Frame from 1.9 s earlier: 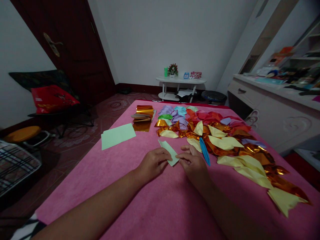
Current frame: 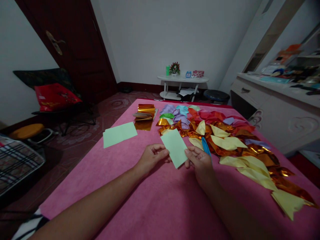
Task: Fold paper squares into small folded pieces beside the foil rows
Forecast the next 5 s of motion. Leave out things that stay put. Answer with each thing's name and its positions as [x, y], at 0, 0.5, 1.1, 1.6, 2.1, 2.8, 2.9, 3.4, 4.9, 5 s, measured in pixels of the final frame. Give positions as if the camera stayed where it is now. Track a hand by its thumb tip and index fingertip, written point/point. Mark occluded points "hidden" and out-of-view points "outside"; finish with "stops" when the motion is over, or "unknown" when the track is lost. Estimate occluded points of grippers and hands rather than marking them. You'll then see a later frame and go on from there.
light green paper sheet: [174, 148] [175, 146] [176, 149] [176, 148] [176, 148] [176, 151] [177, 152] [181, 157] [175, 144] [175, 143]
left hand: [170, 152]/[172, 153] [168, 148]/[169, 151] [161, 142]/[168, 141] [161, 143]/[170, 144] [162, 144]/[168, 140] [163, 146]/[169, 151] [164, 147]/[171, 153] [177, 165]/[178, 146] [170, 150]/[168, 148] [171, 151]/[166, 146]
right hand: [185, 149]/[184, 150] [185, 151]/[185, 150] [191, 151]/[189, 150] [190, 150]/[189, 150] [190, 151]/[189, 151] [187, 152]/[188, 153] [186, 152]/[187, 153] [177, 157]/[175, 155] [181, 154]/[181, 155] [182, 154]/[182, 155]

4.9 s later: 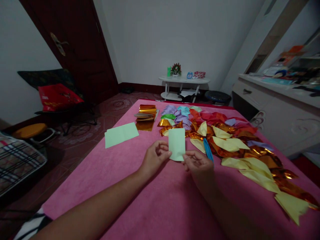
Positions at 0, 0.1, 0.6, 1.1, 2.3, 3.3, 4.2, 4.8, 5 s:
light green paper sheet: [177, 145] [177, 144] [183, 149] [180, 140] [169, 147] [169, 152] [161, 167] [159, 160] [160, 160]
left hand: [172, 151]/[169, 148] [173, 152]/[167, 147] [181, 161]/[180, 163] [164, 143]/[165, 146] [166, 145]/[165, 142] [162, 145]/[158, 138] [146, 181]/[158, 170] [153, 166]/[151, 176] [151, 168]/[146, 175]
right hand: [183, 155]/[183, 156] [184, 155]/[184, 156] [179, 160]/[178, 165] [200, 149]/[199, 153] [195, 151]/[194, 145] [187, 153]/[188, 145] [178, 171]/[168, 171] [172, 165]/[173, 173] [172, 165]/[174, 170]

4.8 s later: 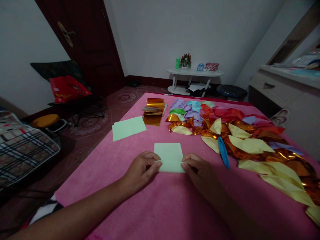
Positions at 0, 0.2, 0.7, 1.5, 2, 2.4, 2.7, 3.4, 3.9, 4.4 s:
light green paper sheet: [169, 158] [169, 158] [169, 158] [167, 129] [179, 140] [182, 140] [182, 141] [183, 144] stops
left hand: [162, 163]/[159, 174] [160, 165]/[154, 173] [160, 167]/[158, 162] [165, 138]/[164, 138] [173, 146]/[173, 150] [174, 145]/[176, 151] [175, 149]/[175, 153] [173, 148]/[172, 152] [173, 149]/[171, 151] [175, 151]/[172, 154]
right hand: [183, 163]/[184, 173] [182, 163]/[185, 169] [182, 163]/[185, 168] [186, 159]/[186, 158] [203, 147]/[200, 145] [195, 151]/[191, 154] [195, 152]/[195, 157] [197, 151]/[197, 154] [197, 151]/[197, 155] [196, 152]/[198, 158]

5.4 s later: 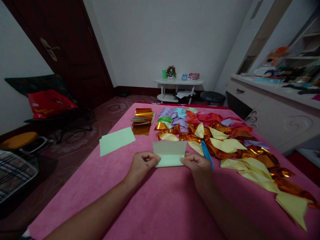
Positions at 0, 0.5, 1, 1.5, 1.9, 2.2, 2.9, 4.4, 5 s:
light green paper sheet: [170, 154] [169, 153] [166, 157] [165, 161] [166, 159] [164, 160] [166, 156] [166, 160] [166, 161]
left hand: [162, 159]/[159, 161] [161, 159]/[159, 161] [155, 160]/[153, 156] [153, 160]/[156, 158] [165, 168]/[164, 168] [157, 160]/[156, 161] [156, 162]/[157, 163] [159, 167]/[159, 169] [158, 164]/[154, 164]
right hand: [182, 157]/[184, 162] [180, 159]/[186, 165] [175, 167]/[180, 165] [174, 172]/[176, 166] [173, 172]/[175, 166] [173, 172]/[176, 167] [164, 178]/[153, 174] [181, 188]/[169, 183] [177, 187]/[169, 182]

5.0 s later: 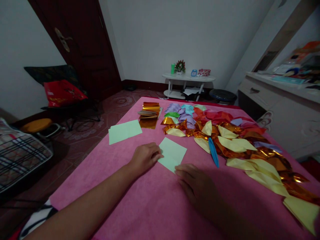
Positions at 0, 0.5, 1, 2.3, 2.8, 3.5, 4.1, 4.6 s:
left hand: [164, 156]/[160, 156] [170, 163]/[169, 164] [158, 156]/[166, 156] [165, 168]/[167, 169] [165, 168]/[168, 170] [166, 168]/[165, 168] [165, 165]/[161, 167] [166, 163]/[160, 165]
right hand: [181, 179]/[174, 174] [184, 171]/[177, 165] [180, 164]/[175, 152] [179, 172]/[174, 171] [179, 171]/[175, 171] [176, 173]/[174, 173] [174, 169]/[175, 173] [176, 169]/[177, 174]

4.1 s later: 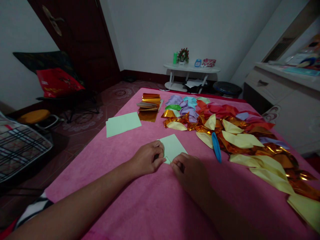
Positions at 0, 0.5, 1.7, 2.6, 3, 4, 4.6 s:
light green paper sheet: [171, 148] [172, 148] [176, 150] [174, 148] [174, 158] [175, 154] [173, 157]
left hand: [164, 160]/[160, 162] [166, 158]/[159, 159] [167, 159]/[168, 158] [166, 160]/[172, 154] [170, 162]/[172, 146] [164, 141]/[165, 141] [163, 138]/[160, 129]
right hand: [175, 164]/[175, 168] [176, 164]/[177, 169] [192, 153]/[183, 144] [182, 152]/[181, 155] [180, 161]/[176, 168] [183, 152]/[180, 145] [183, 150]/[186, 140]

